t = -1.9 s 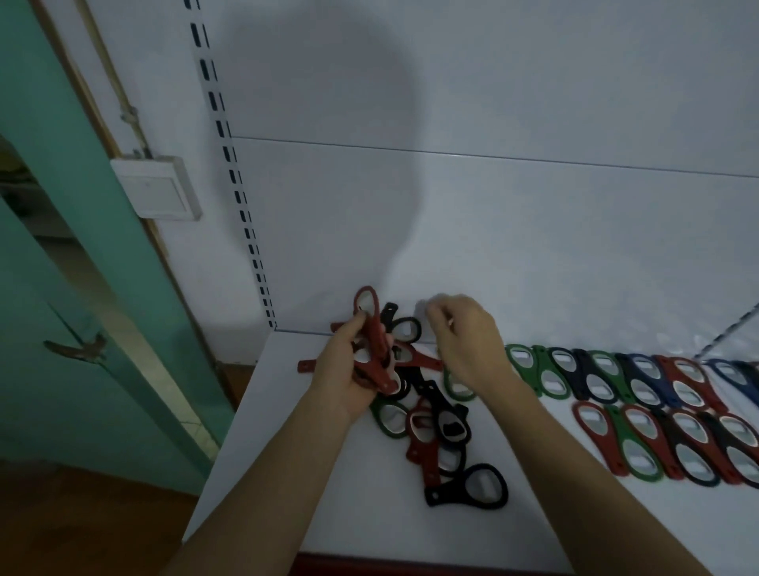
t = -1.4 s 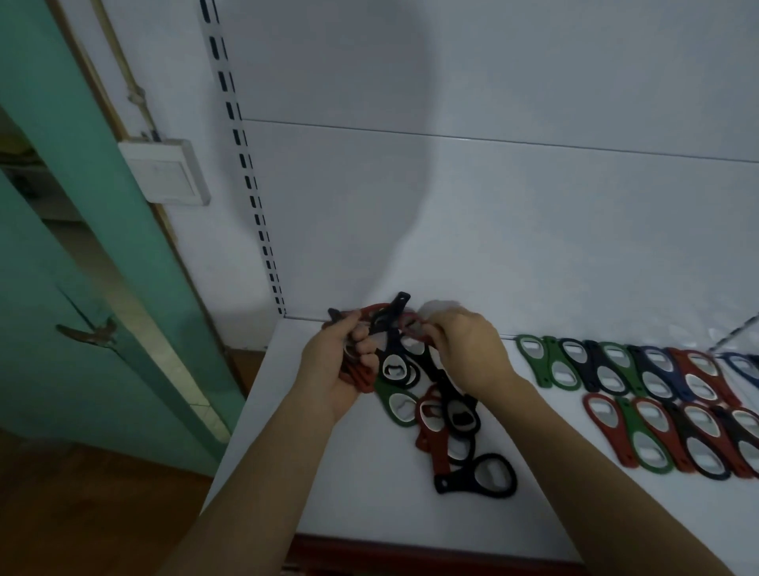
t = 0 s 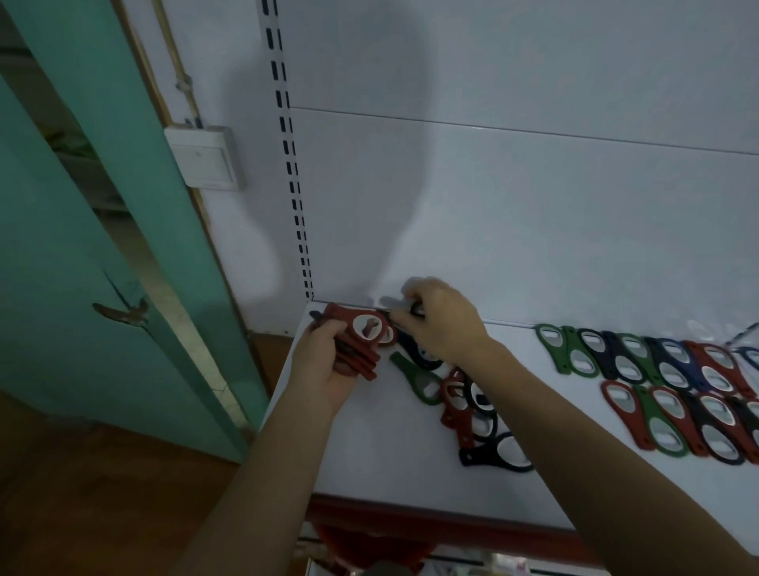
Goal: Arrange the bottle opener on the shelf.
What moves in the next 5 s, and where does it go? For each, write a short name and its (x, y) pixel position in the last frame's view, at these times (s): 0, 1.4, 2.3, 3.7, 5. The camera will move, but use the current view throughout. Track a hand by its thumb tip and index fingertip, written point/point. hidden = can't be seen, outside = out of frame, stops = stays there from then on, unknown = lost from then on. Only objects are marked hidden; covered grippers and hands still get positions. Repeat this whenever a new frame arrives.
bunch of mostly red bottle openers: (353, 340) (442, 351) (604, 408) (573, 412) (566, 414)
red bottle opener: hidden (527, 317) (643, 433) (616, 423) (617, 423)
black bottle opener: hidden (440, 333) (623, 384) (586, 405) (572, 408)
left hand: (352, 326)/(354, 317) (451, 332)/(454, 317) (643, 368)/(636, 377) (577, 425)/(586, 398) (576, 423)/(568, 401)
right hand: (388, 306)/(408, 309) (550, 315)/(545, 314) (661, 381)/(660, 347) (621, 427)/(611, 423) (623, 450)/(605, 419)

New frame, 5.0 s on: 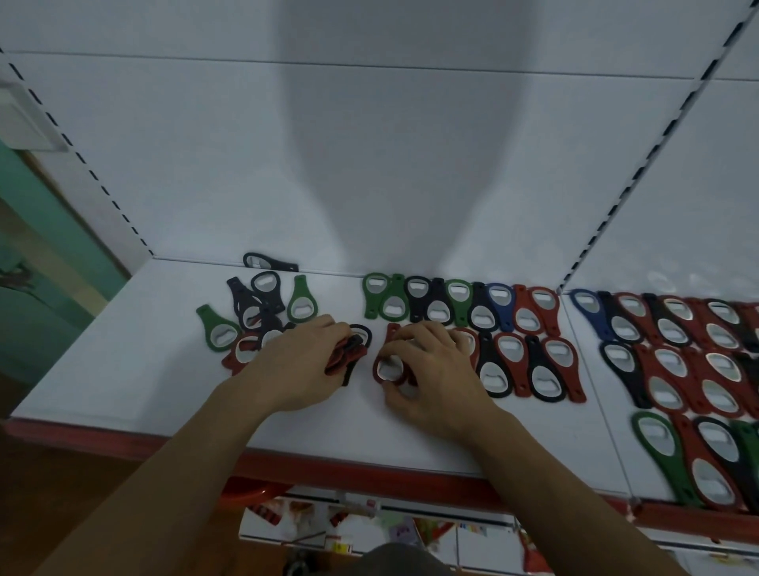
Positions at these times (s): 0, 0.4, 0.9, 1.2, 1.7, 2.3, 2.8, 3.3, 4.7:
bunch of mostly red bottle openers: (345, 353) (355, 347) (350, 338) (352, 339) (392, 325) (493, 416) (528, 391) (531, 399) (552, 426)
red bottle opener: hidden hidden hidden hidden hidden (538, 410) (635, 451) (610, 441) (608, 445)
red bottle opener: hidden hidden hidden hidden hidden hidden hidden (572, 388) (589, 467)
left hand: (351, 361)/(353, 341) (366, 360)/(362, 345) (367, 352)/(354, 341) (368, 357)/(357, 343) (410, 342)/(407, 319) (539, 381)/(545, 373) (542, 365)/(554, 343) (561, 373)/(552, 354) (574, 459)/(559, 419)
right hand: (386, 384)/(384, 357) (385, 381)/(383, 353) (412, 378)/(411, 349) (408, 380)/(404, 351) (531, 371)/(551, 345) (567, 373)/(564, 364) (617, 449)/(619, 443) (606, 468)/(597, 451) (630, 439)/(607, 422)

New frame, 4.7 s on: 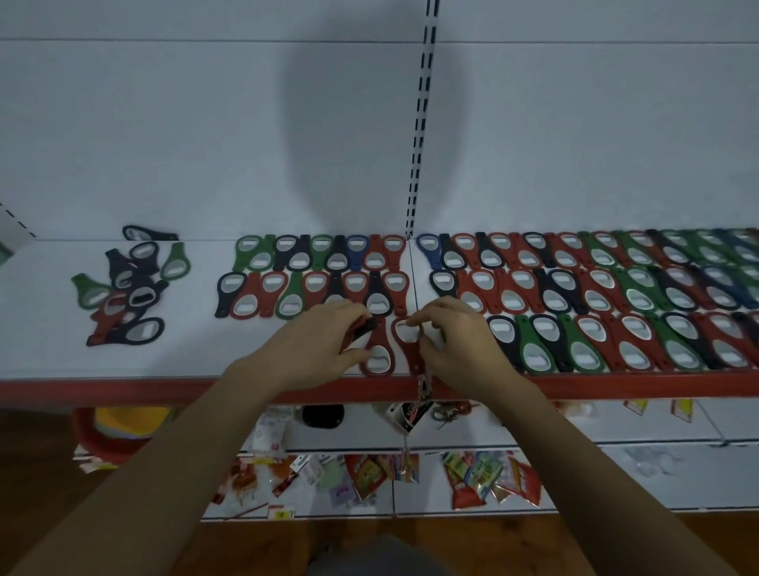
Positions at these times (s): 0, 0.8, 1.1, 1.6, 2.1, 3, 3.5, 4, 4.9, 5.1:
bunch of mostly red bottle openers: (359, 329) (354, 314) (326, 324) (284, 300) (325, 344) (315, 300) (262, 286) (297, 339) (308, 342) (293, 299)
black bottle opener: hidden (375, 306) (356, 320) (344, 345) stops
red bottle opener: hidden hidden hidden hidden hidden (329, 292) (314, 327) (311, 350) stops
left hand: (374, 350)/(368, 324) (359, 332)/(377, 318) (354, 309)/(364, 307) (309, 304)/(310, 297) (344, 359)/(349, 339) (328, 285)/(341, 266) (287, 284)/(293, 283) (314, 353)/(320, 333) (322, 356)/(335, 335) (296, 310)/(318, 291)
right hand: (426, 334)/(410, 324) (397, 323)/(392, 305) (371, 286)/(374, 273) (332, 353)/(325, 340) (406, 329)/(401, 323) (349, 308)/(357, 301) (339, 326)/(322, 320) (382, 318)/(362, 307) (394, 336)/(381, 328) (379, 320)/(370, 314)

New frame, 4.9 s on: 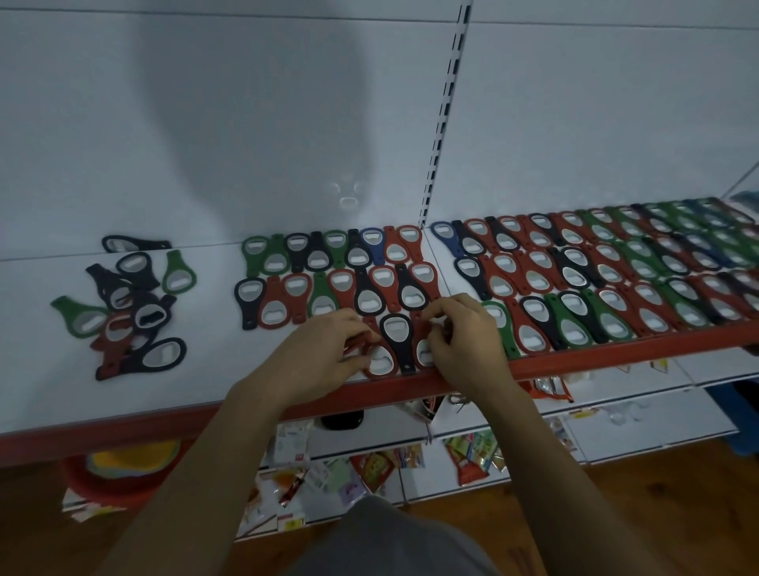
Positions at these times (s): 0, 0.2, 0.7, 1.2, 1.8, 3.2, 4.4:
bunch of mostly red bottle openers: (357, 343) (342, 300) (270, 290) hidden hidden hidden hidden
red bottle opener: hidden hidden (347, 310) (339, 346) (351, 344) stops
red bottle opener: hidden hidden hidden hidden (326, 331) (327, 360) (328, 358)
left hand: (375, 357)/(383, 333) (346, 311)/(367, 289) (283, 281)/(298, 258) (341, 359)/(343, 333) (341, 335)/(352, 318) (321, 341)/(315, 335) (177, 348)/(162, 331)
right hand: (440, 326)/(426, 320) (430, 312)/(422, 308) (343, 318)/(346, 285) (382, 325)/(380, 320) (432, 329)/(424, 321) (449, 340)/(435, 324) (354, 298)/(343, 290)

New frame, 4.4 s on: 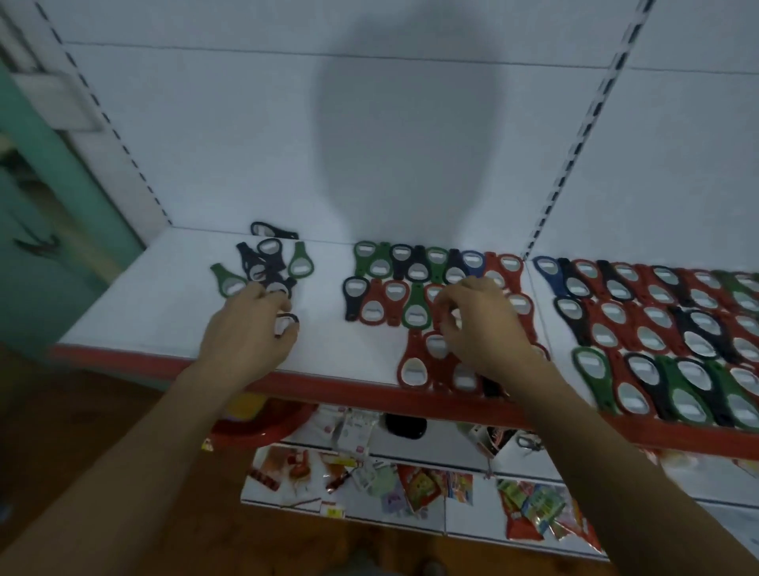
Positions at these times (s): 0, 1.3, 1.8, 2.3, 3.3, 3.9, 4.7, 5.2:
bunch of black, green and red bottle openers: hidden (244, 248) (237, 241) (235, 240) (233, 243) (188, 230) (194, 240) (189, 251)
green bottle opener: (228, 281) (189, 265) hidden hidden hidden hidden hidden hidden
green bottle opener: (300, 261) (283, 236) hidden hidden hidden (257, 239) (234, 249) (194, 239)
black bottle opener: (282, 324) (233, 302) stops
red bottle opener: hidden hidden hidden hidden (217, 238) (217, 238) (217, 238) (236, 245)
black bottle opener: hidden hidden hidden (256, 232) (269, 225) (247, 192) (195, 213) hidden
black bottle opener: hidden hidden hidden hidden (292, 230) (273, 209) (252, 222) (218, 207)
left hand: (294, 323)/(285, 306) (217, 290)/(213, 268) (214, 234)/(200, 244) (241, 255)/(227, 237) (223, 251)/(229, 239) (197, 223)/(208, 201) (199, 216)/(213, 215) (201, 215)/(224, 223)
right hand: (449, 314)/(439, 304) (248, 262)/(283, 223) (248, 266)/(271, 237) (244, 257)/(267, 244) (272, 240)/(281, 232) (249, 210)/(253, 211) (222, 227)/(233, 223) (210, 198)/(197, 205)

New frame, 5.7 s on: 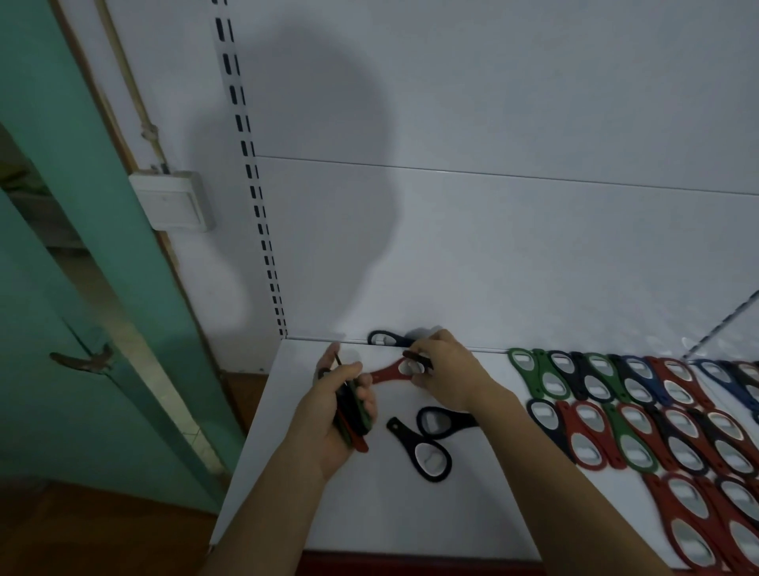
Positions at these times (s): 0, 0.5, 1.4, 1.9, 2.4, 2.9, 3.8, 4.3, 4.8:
bunch of black, green and red bottle openers: (350, 411) (349, 404) (344, 401) (322, 402) (358, 407) (352, 404) (363, 459) (405, 469) (510, 460)
black bottle opener: (423, 453) (423, 453) (423, 453) (423, 453) (423, 453) (420, 451) (443, 435) (474, 385) hidden
black bottle opener: (442, 422) (442, 422) (442, 422) (442, 422) (442, 422) (450, 460) hidden hidden hidden
dark navy bottle opener: (388, 340) (388, 340) (375, 341) (369, 311) (364, 394) hidden hidden hidden hidden
red bottle opener: (398, 369) (396, 367) (356, 382) hidden hidden hidden hidden hidden hidden
black bottle opener: (417, 357) (420, 364) (408, 326) (401, 303) (436, 366) (422, 417) (436, 416) (473, 344) (570, 436)
left hand: (365, 363)/(358, 347) (361, 359)/(361, 356) (354, 374)/(360, 347) (328, 362)/(330, 351) (370, 354)/(385, 344) (366, 372)/(364, 345) (371, 420)/(371, 397) (404, 415)/(399, 401) (521, 420)/(521, 413)
right hand: (410, 371)/(407, 358) (410, 378)/(412, 358) (387, 350)/(379, 338) (384, 306)/(384, 302) (423, 393)/(422, 375) (419, 459)/(412, 409) (441, 433)/(448, 421) (464, 368)/(464, 367) (552, 439)/(532, 424)

